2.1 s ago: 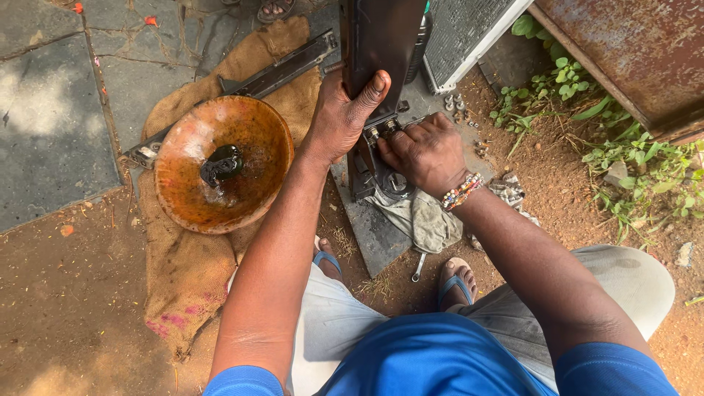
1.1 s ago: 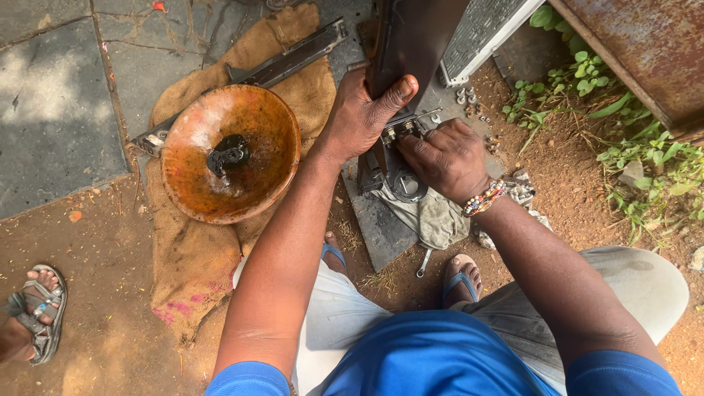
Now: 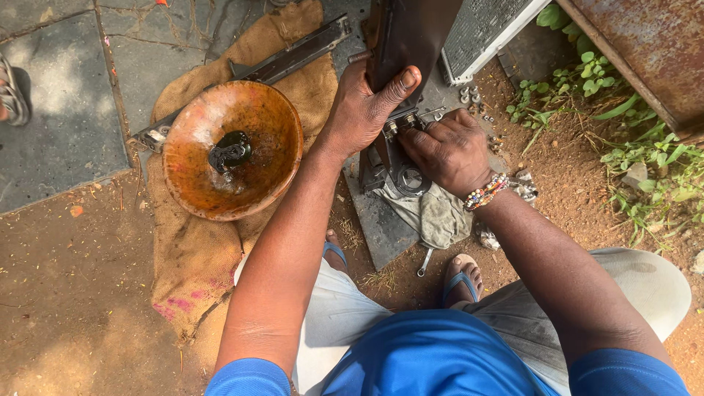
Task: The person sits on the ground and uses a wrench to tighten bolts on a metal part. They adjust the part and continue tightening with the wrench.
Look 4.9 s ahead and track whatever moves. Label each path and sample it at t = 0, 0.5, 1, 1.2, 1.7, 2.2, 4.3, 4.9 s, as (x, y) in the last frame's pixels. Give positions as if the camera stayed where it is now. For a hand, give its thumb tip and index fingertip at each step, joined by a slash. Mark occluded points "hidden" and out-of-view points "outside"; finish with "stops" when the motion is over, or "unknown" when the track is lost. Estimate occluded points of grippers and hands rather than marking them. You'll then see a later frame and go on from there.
long black metal arm with bolts and ring end: (407, 70) (403, 70) (416, 62) (410, 62) (398, 69) (394, 70) (369, 106) (363, 102)
left hand: (418, 77)/(411, 81) (415, 78)/(406, 89) (422, 81)/(411, 95) (417, 71)/(410, 81) (406, 68)/(408, 69) (407, 66)/(403, 81) (339, 77)/(347, 67) (322, 77)/(331, 63)
right hand: (404, 143)/(406, 135) (406, 144)/(409, 135) (404, 143)/(414, 140) (401, 139)/(413, 140) (400, 136)/(412, 134) (398, 138)/(411, 137) (458, 208)/(464, 204) (447, 175)/(448, 185)

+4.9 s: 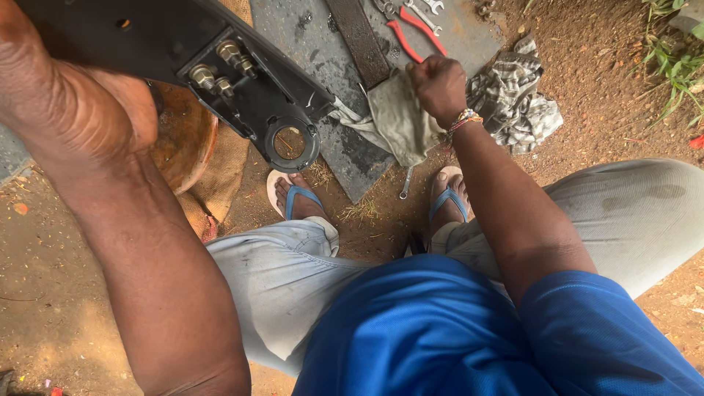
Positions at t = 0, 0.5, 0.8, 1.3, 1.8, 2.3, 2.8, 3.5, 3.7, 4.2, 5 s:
long black metal arm with bolts and ring end: (160, 38) (154, 41) (164, 20) outside outside (137, 43) (139, 40) (150, 27) (149, 9) (136, 3) outside
long silver ring wrench: (409, 173) (409, 173) (400, 166) (406, 169) (393, 154) (381, 183) (407, 129) (399, 78) (342, 50) (251, 68) (313, 17)
pale grey-green rag: (403, 117) (425, 113) stops
left hand: (11, 29)/outside (8, 30)/outside outside (59, 5)/outside outside outside (61, 18)/outside (101, 19)/outside (117, 19)/outside (109, 11)/outside (170, 23)/outside
right hand: (413, 75)/(416, 88) (405, 164)/(424, 162) (400, 161)/(414, 159) (410, 155)/(418, 149) (384, 184)/(388, 161) (417, 208)/(406, 201) (420, 154)/(405, 141) (381, 109)/(371, 98) (323, 73)/(314, 63) (244, 89)/(255, 88) (302, 18)/(311, 35)

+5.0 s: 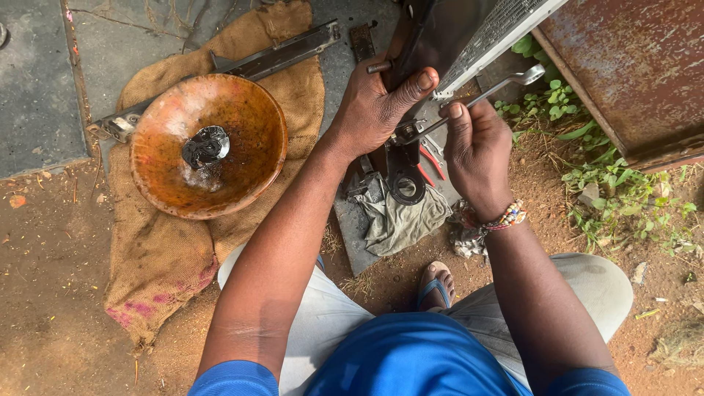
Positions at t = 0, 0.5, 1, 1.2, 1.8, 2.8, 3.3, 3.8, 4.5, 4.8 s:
long silver ring wrench: (466, 107) (460, 114) (473, 108) (474, 110) (450, 119) (457, 116) (464, 119) (459, 116) (431, 138) (476, 115)
right hand: (456, 106)/(445, 117) (438, 117)/(437, 126) (450, 106)/(442, 119) (456, 111)/(447, 122) (428, 125)/(430, 134) (436, 121)/(435, 132) (441, 123)/(438, 135) (440, 117)/(437, 130) (416, 140)/(419, 144) (452, 112)/(444, 123)

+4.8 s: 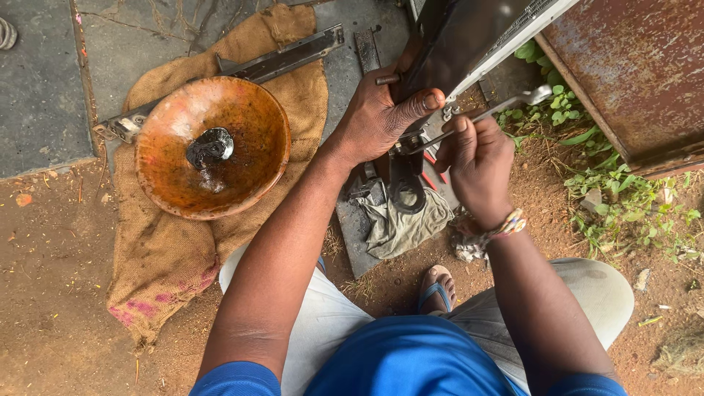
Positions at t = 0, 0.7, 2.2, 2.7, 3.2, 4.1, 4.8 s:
long silver ring wrench: (475, 121) (434, 142) (473, 126) (435, 143) (476, 124) (488, 122) (437, 137)
left hand: (440, 103)/(434, 90) (442, 102)/(431, 95) (438, 105)/(432, 98) (442, 103)/(432, 97) (439, 110)/(431, 100) (445, 115)/(436, 103) (440, 110)/(428, 107)
right hand: (452, 118)/(444, 129) (420, 144)/(422, 148) (461, 123)/(451, 136) (420, 143)/(424, 152) (458, 123)/(451, 135) (463, 121)/(451, 134) (422, 140)/(424, 147)

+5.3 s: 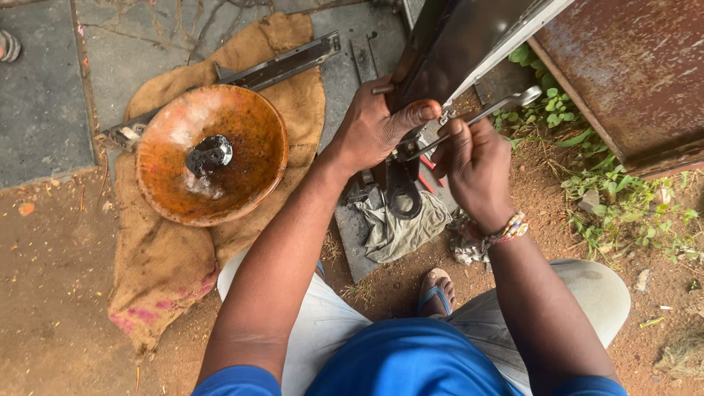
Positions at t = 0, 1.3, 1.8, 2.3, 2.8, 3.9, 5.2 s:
long silver ring wrench: (469, 123) (474, 123) (434, 144) (448, 142) (459, 136) (477, 127) (436, 144)
left hand: (435, 118)/(430, 105) (432, 120)/(430, 109) (438, 116)/(429, 108) (443, 125)/(440, 104) (434, 116)/(429, 106) (442, 132)/(436, 114) (440, 119)/(440, 103)
right hand: (453, 123)/(445, 137) (454, 123)/(445, 136) (417, 148)/(421, 158) (431, 143)/(431, 154) (440, 137)/(436, 147) (480, 113)/(464, 131) (424, 141)/(424, 151)

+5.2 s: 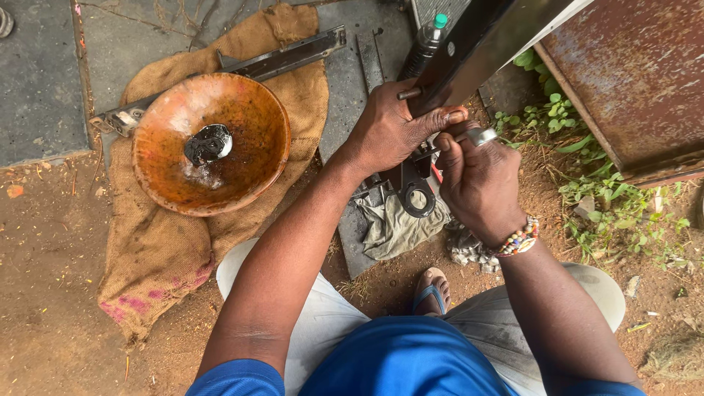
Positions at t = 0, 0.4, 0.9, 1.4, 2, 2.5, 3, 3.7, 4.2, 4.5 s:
long black metal arm with bolts and ring end: (448, 90) (440, 98) (427, 81) (431, 81) (432, 83) (430, 82) stops
long silver ring wrench: (453, 141) (482, 130) (455, 137) (436, 139) (473, 132) (462, 135) (469, 135) stops
left hand: (460, 116)/(460, 100) (449, 118)/(452, 108) (441, 101)/(431, 93) (445, 105)/(428, 102) (448, 107)/(435, 103) (447, 105)/(434, 105) (443, 101)/(428, 108) stops
right hand: (441, 137)/(440, 147) (485, 110)/(472, 131) (451, 125)/(445, 142) (430, 138)/(427, 150) (474, 124)/(456, 136) (448, 137)/(437, 146) (456, 131)/(441, 141) (474, 132)/(454, 143) (461, 129)/(443, 138) (468, 131)/(450, 140)

